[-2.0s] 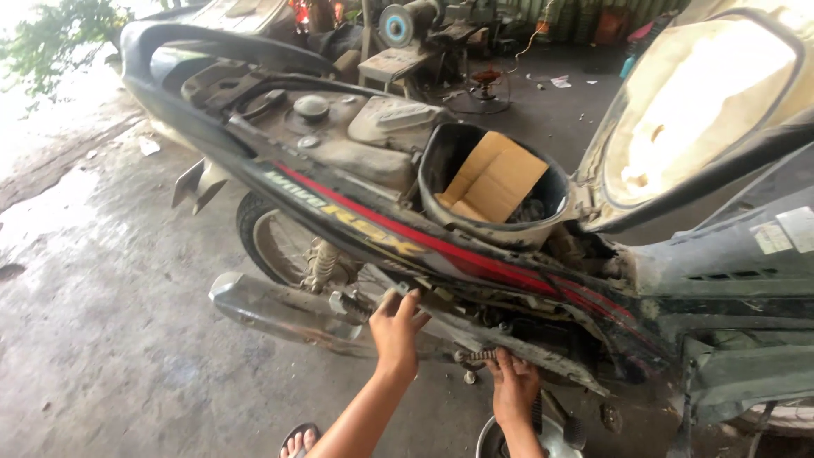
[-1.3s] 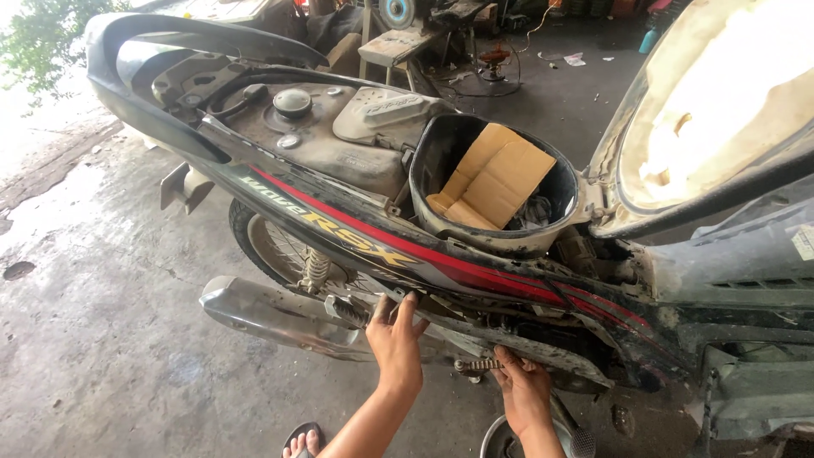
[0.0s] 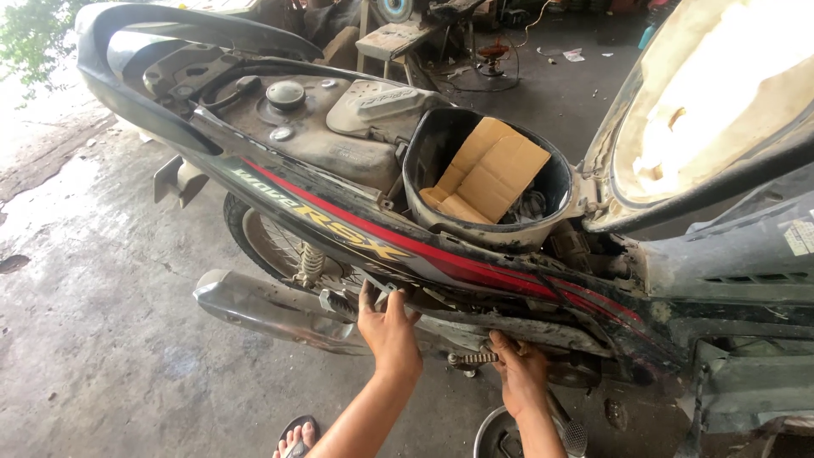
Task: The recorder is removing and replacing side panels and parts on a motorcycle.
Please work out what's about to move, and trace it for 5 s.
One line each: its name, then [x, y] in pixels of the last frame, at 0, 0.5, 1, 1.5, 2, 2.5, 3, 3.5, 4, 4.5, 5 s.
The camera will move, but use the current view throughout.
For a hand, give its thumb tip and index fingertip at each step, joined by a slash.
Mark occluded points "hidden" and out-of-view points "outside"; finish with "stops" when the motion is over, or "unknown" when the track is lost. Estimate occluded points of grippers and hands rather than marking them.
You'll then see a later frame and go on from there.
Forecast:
grey plastic side panel: [483, 329] [484, 333] [483, 324] [484, 320] [485, 322] [472, 322] [432, 330] [428, 325] [430, 324] [432, 321] [445, 321]
left hand: [400, 290]/[378, 270] [405, 292]/[377, 274] [351, 284]/[364, 267] [351, 281]/[361, 257] [352, 281]/[358, 262] [347, 282]/[355, 262] [367, 292]/[359, 276] [412, 320]/[384, 284] [415, 312]/[382, 284] stops
right hand: [496, 337]/[502, 341] [501, 340]/[501, 341] [505, 338]/[506, 338] [509, 340]/[508, 342] [508, 337]/[507, 338] [502, 333]/[553, 321] [420, 328]/[474, 268] [417, 334]/[461, 271] [417, 328]/[464, 275] [413, 323]/[462, 270] [453, 328]/[497, 276]

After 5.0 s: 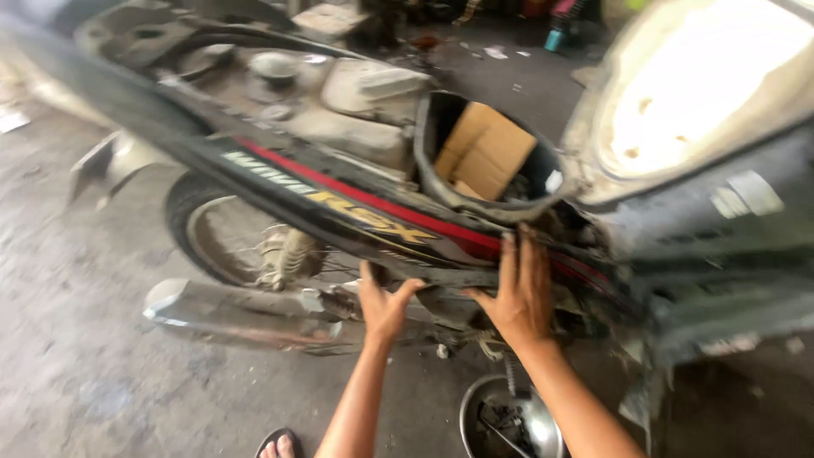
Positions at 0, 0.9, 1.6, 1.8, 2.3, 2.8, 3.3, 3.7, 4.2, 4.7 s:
grey plastic side panel: [455, 285] [487, 284] [481, 282] [479, 279] [473, 279] [497, 277] [490, 272] [494, 270] [490, 268] [492, 277]
left hand: [422, 281]/[387, 253] [448, 282]/[391, 245] [463, 282]/[390, 244] [456, 283]/[381, 257] [446, 284]/[369, 259] [489, 285]/[404, 255] [509, 276]/[419, 261] [505, 274]/[416, 261] [503, 267]/[416, 253] [502, 278]/[421, 261]
right hand: [466, 290]/[514, 232] [524, 293]/[589, 234] [504, 284]/[559, 228] [522, 275]/[558, 211] [543, 254]/[541, 219] [543, 255]/[536, 221] [546, 262]/[512, 222] [544, 261]/[505, 220] [540, 261]/[501, 225] [538, 272]/[530, 241]

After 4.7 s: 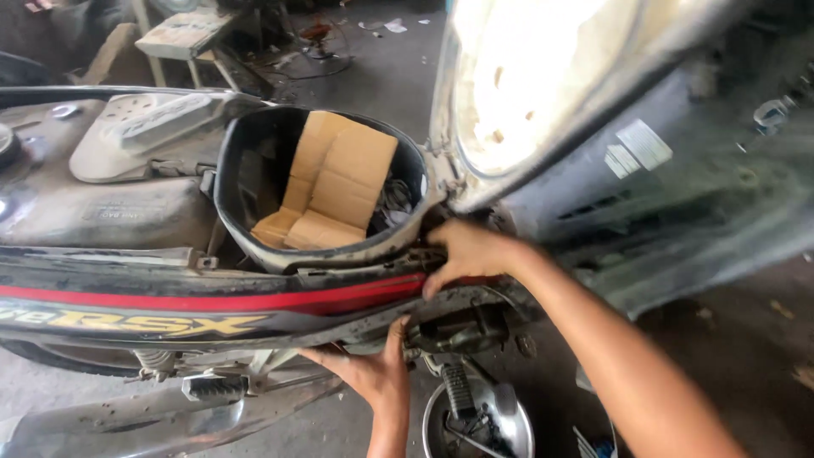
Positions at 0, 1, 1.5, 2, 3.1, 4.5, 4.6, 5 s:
grey plastic side panel: [388, 326] [373, 336] [367, 323] stops
long metal screwdriver: hidden hidden outside outside outside [603, 451] [606, 452] [611, 453]
left hand: [402, 321]/[296, 342] [370, 365]/[365, 365] [379, 388]/[383, 396] [430, 419]/[429, 419] [448, 408]/[447, 406] [450, 409]/[455, 396] [451, 408]/[453, 398] [456, 428]/[455, 427]
right hand: [434, 306]/[423, 265] [438, 323]/[454, 318] [505, 390]/[505, 385] [539, 433]/[541, 430] outside outside outside outside

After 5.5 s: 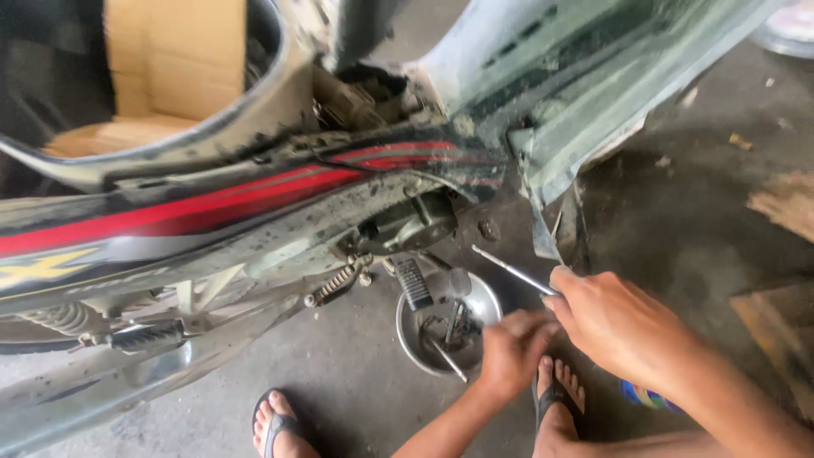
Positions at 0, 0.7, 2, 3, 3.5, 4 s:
long metal screwdriver: [544, 290] [508, 300] [469, 262] [454, 272] [455, 277] [460, 278]
small screw: hidden [451, 228] [427, 185] [426, 191] stops
left hand: [546, 326]/[550, 317] [443, 232]/[453, 224] [419, 195]/[434, 188] [435, 207]/[446, 208] [441, 215]/[442, 218] [444, 215]/[453, 212]
right hand: [547, 301]/[566, 294] [517, 296]/[532, 302] [466, 256]/[461, 269] [447, 243]/[449, 260] [445, 256]/[446, 263] [451, 248]/[444, 260]

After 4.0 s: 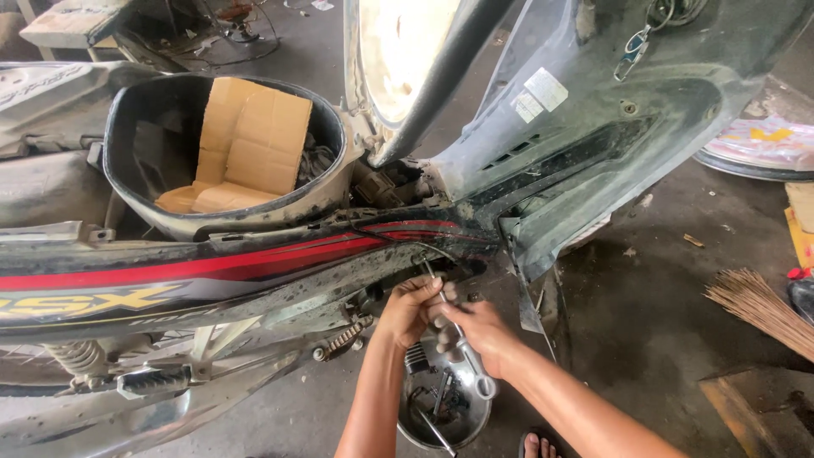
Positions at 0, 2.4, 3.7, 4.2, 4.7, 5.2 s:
left hand: [437, 279]/[444, 277] [441, 286]/[446, 287] [439, 285]/[443, 283] [440, 330]/[433, 328] [446, 346]/[445, 341] [445, 344]/[442, 342]
right hand: [443, 308]/[437, 320] [480, 354]/[457, 357] [467, 354]/[454, 353] [462, 337]/[458, 341] [453, 333]/[458, 330] [455, 332]/[452, 345]

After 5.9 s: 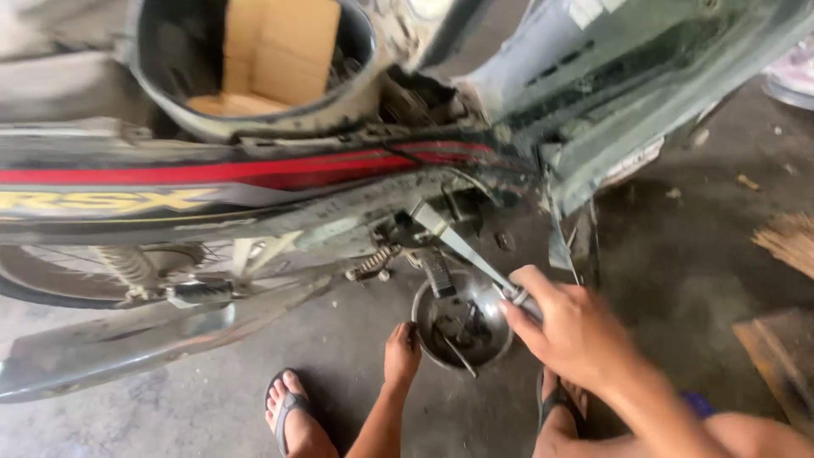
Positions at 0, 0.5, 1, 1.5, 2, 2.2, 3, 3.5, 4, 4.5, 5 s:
long metal screwdriver: [506, 288] [531, 286] [537, 289] [535, 297] [529, 294] [506, 315] [443, 341] [432, 345] [411, 343] [394, 349] [394, 334]
left hand: [418, 331]/[417, 324] [473, 341]/[467, 338] [444, 317]/[443, 324] [443, 311]/[442, 302] [426, 296]/[431, 302] [428, 288]/[433, 294] [380, 293]/[386, 284] [372, 289]/[381, 280] [365, 292]/[374, 287] [365, 281]/[370, 279] [376, 258]/[380, 255]
right hand: [505, 304]/[518, 284] [533, 303]/[546, 289] [542, 306]/[555, 295] [538, 311]/[552, 299] [531, 309]/[545, 298] [509, 333]/[522, 326] [442, 353]/[452, 344] [427, 356]/[437, 346] [413, 360]/[421, 350] [399, 353]/[387, 357] [397, 334]/[390, 342]

